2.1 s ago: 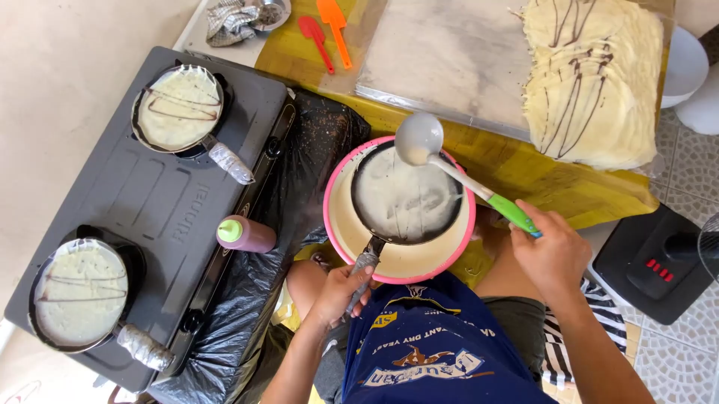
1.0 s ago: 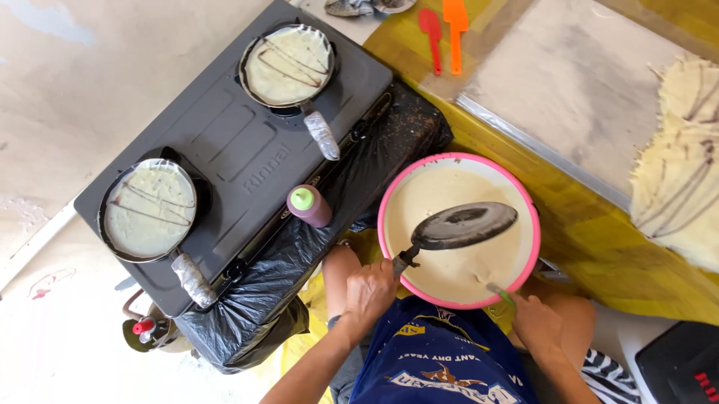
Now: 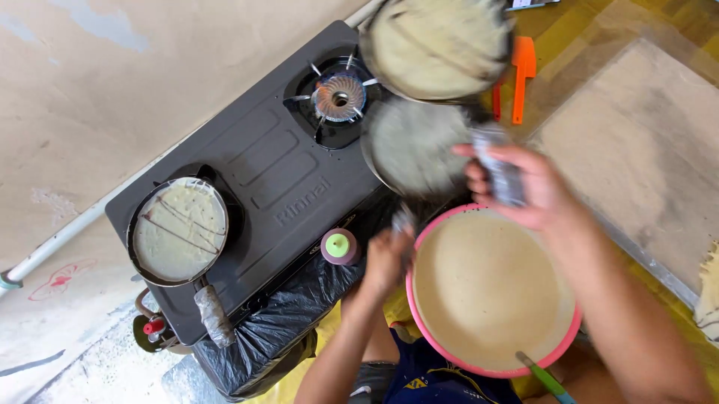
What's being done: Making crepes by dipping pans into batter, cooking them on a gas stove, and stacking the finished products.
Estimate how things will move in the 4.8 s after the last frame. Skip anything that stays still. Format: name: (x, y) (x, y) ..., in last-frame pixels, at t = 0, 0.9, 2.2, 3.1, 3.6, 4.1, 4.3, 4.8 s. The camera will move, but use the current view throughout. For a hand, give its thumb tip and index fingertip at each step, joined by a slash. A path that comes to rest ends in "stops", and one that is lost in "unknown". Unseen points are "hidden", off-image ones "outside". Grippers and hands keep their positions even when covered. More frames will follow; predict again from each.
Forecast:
black frying pan with wrapped handle: (418, 148) (339, 112) stops
black frying pan with wrapped handle: (438, 43) outside (225, 285) (507, 323) (333, 249) (268, 249) (415, 264) (472, 270)
ladle with green handle: (539, 373) (539, 373) (539, 373) (539, 373) (539, 373) (539, 373) (556, 388) (620, 360)
squeeze bottle with green cap: (340, 247) (340, 247) (346, 247) (575, 399) (463, 268) (383, 256) (352, 252) (352, 252)
left hand: (406, 230)/(407, 243) (375, 289)/(422, 319) outside/(288, 402) (456, 398)/outside (339, 374)/(334, 378) (316, 403)/(320, 397) (390, 386)/(393, 384) (425, 341)/(401, 339)
right hand: (494, 150)/(460, 148) outside (330, 281)/(361, 227) outside/(567, 369) (443, 279)/(468, 248) (368, 303)/(390, 256) (528, 363)/(536, 357) (641, 375)/(643, 373)

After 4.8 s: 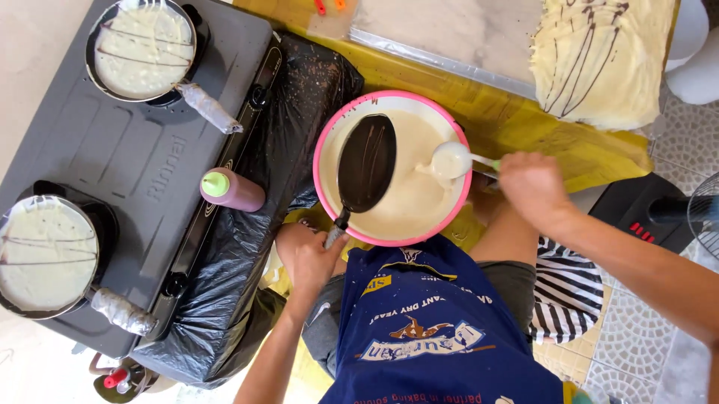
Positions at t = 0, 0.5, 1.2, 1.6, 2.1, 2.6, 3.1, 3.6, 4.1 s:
black frying pan with wrapped handle: (367, 163) (373, 151) (350, 142) (378, 123) (399, 167) (421, 158) (438, 137) (432, 120) (427, 139)
ladle with green handle: (481, 160) (450, 166) (408, 135) (414, 164) (437, 163) (494, 126) (477, 130) (495, 157) (535, 116)
left hand: (345, 238)/(328, 250) (347, 211)/(348, 226) (353, 234)/(368, 244) (365, 211)/(379, 227) (370, 203)/(362, 223) (401, 252)/(405, 258) (411, 250)/(410, 248) (393, 244)/(394, 241) (377, 245)/(376, 252)
right hand: (515, 171)/(516, 168) (513, 187)/(505, 162) (491, 161)/(471, 141) (500, 194)/(484, 161) (485, 197)/(484, 175) (545, 179)/(538, 143) (563, 172)/(555, 142) (604, 215)/(591, 187) (585, 181)/(600, 153)

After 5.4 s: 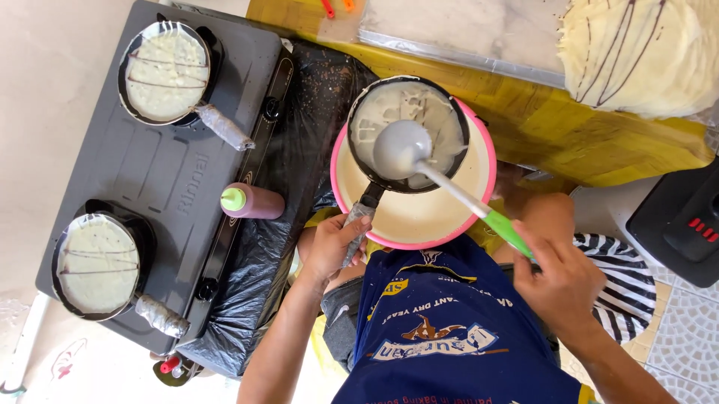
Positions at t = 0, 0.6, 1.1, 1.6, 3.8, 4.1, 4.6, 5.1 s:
black frying pan with wrapped handle: (408, 135) (388, 137) (403, 173) (382, 174) (111, 277) stops
black frying pan with wrapped handle: (97, 266) (97, 266) (97, 266) (97, 266) outside (289, 126) (195, 317) (360, 214)
ladle with green handle: (457, 193) (506, 169) (476, 221) (459, 229) (487, 239) stops
squeeze bottle with green cap: (254, 202) (254, 202) (254, 202) (254, 202) (254, 202) (254, 202) (255, 224) (419, 231)
left hand: (364, 219)/(367, 229) (361, 226)/(356, 226) (344, 236)/(342, 245) (401, 234)/(404, 242) unknown
right hand: (528, 248)/(520, 220) (549, 226)/(557, 202) (506, 241)/(503, 227) (416, 245)/(418, 237) (660, 48)/(690, 1) (404, 202)/(381, 222) (260, 250)/(262, 199) (420, 253)/(413, 205)

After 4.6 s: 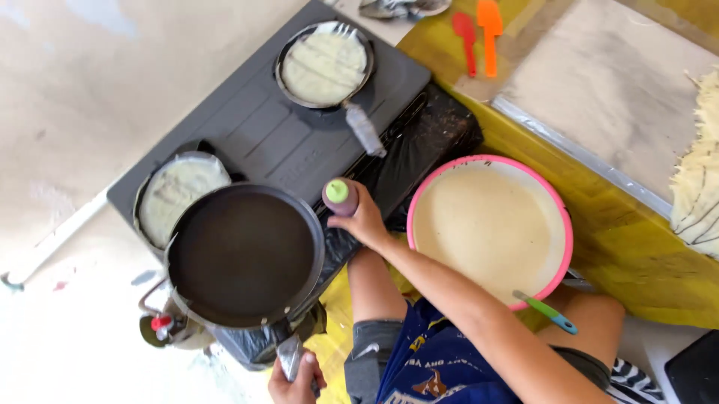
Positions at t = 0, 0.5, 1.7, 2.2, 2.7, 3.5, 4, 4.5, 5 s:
black frying pan with wrapped handle: (244, 257) (443, 231) (207, 243) (437, 221) (456, 194) (453, 182) (476, 162) (511, 232) (530, 224)
ladle with green handle: (540, 307) (540, 307) (540, 307) (531, 285) (585, 231) (564, 188) (565, 223) (556, 236) (611, 233)
squeeze bottle with green cap: (340, 198) (501, 268) (333, 203) (351, 186) stops
left hand: (310, 354)/(309, 352) (421, 315)/(410, 327) (289, 352)/(289, 351) (410, 302)/(403, 316) (416, 250)/(397, 251) (418, 237)/(418, 256) (456, 256)/(456, 261) (475, 252)/(460, 269) (475, 295)/(472, 302)
right hand: (331, 223)/(353, 180) (494, 289)/(498, 244) (330, 230)/(347, 187) (537, 287)/(545, 296) (635, 256)/(629, 249) (604, 241)/(610, 211) (627, 279)/(626, 249) (591, 280)/(602, 259) (658, 298)/(669, 268)

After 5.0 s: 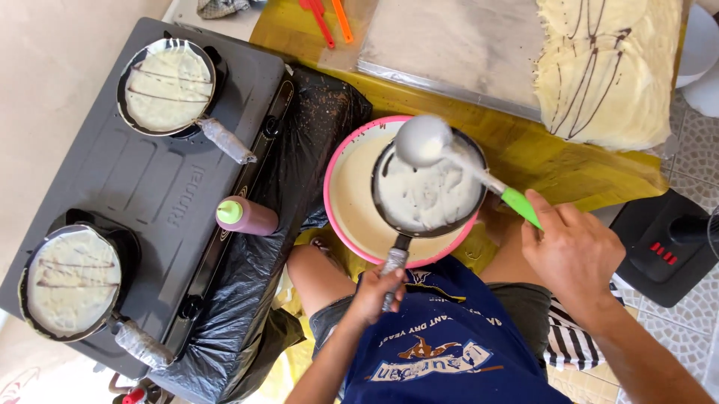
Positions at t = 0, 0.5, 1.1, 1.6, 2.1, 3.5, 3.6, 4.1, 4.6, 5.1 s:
black frying pan with wrapped handle: (167, 88) (167, 88) (167, 88) (167, 88) (167, 88) (415, 55) (460, 81) (626, 12) outside (171, 231)
black frying pan with wrapped handle: (429, 183) (447, 184) (433, 182) (380, 189) (392, 191) (164, 80) (161, 78) (166, 102) stops
ladle with green handle: (479, 174) (485, 173) (480, 193) (467, 213) (458, 236) (471, 248) stops
left hand: (401, 271)/(403, 277) (409, 280)/(409, 281) (396, 279)/(396, 282) (335, 262)/(320, 262) (343, 253)/(327, 258) (213, 133)/(227, 137) (205, 136)/(216, 136) (302, 240)/(346, 254) (381, 238)/(385, 229) (284, 320)/(278, 312)
right hand: (540, 217)/(537, 187) (548, 217)/(546, 192) (544, 233)/(545, 209) (502, 238)/(505, 221) (477, 252)/(476, 240) (482, 140)/(451, 136) (528, 164)/(494, 157) (647, 110)/(683, 68) (607, 88)/(632, 56) (292, 247)/(300, 249)

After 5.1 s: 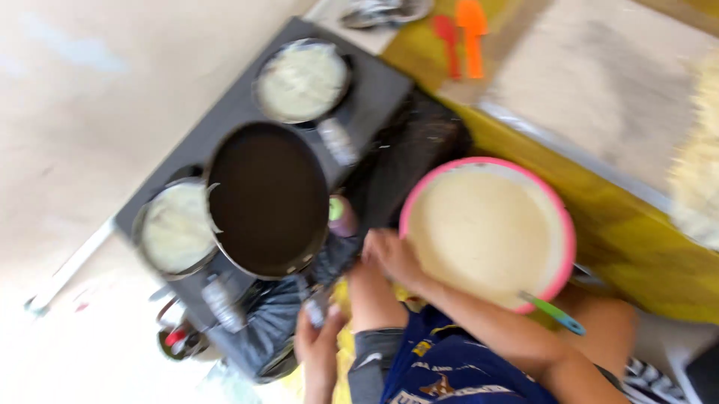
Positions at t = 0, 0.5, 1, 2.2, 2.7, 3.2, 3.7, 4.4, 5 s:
black frying pan with wrapped handle: (267, 200) (321, 241) (470, 254) (402, 204) (639, 273) (479, 229) (437, 229) (466, 208) (461, 201)
ladle with green handle: (547, 309) (547, 309) (547, 309) (547, 309) (547, 309) (541, 309) (558, 254) (535, 248) (543, 234)
squeeze bottle with green cap: (340, 215) (406, 237) (538, 313) (337, 206) stops
left hand: (341, 312)/(337, 303) (338, 336)/(342, 349) (440, 330)/(433, 343) (389, 311)/(383, 314) (531, 334)/(518, 327) (440, 310)/(430, 318) (409, 304)/(397, 318) (424, 260)/(422, 278) (437, 284)/(445, 298)
right hand: (366, 247)/(371, 252) (386, 246)/(407, 212) (509, 317)/(529, 282) (459, 198)/(453, 199) outside (560, 318)/(569, 311) (582, 293)/(582, 273) (592, 295)/(587, 265) (615, 297)/(606, 264)

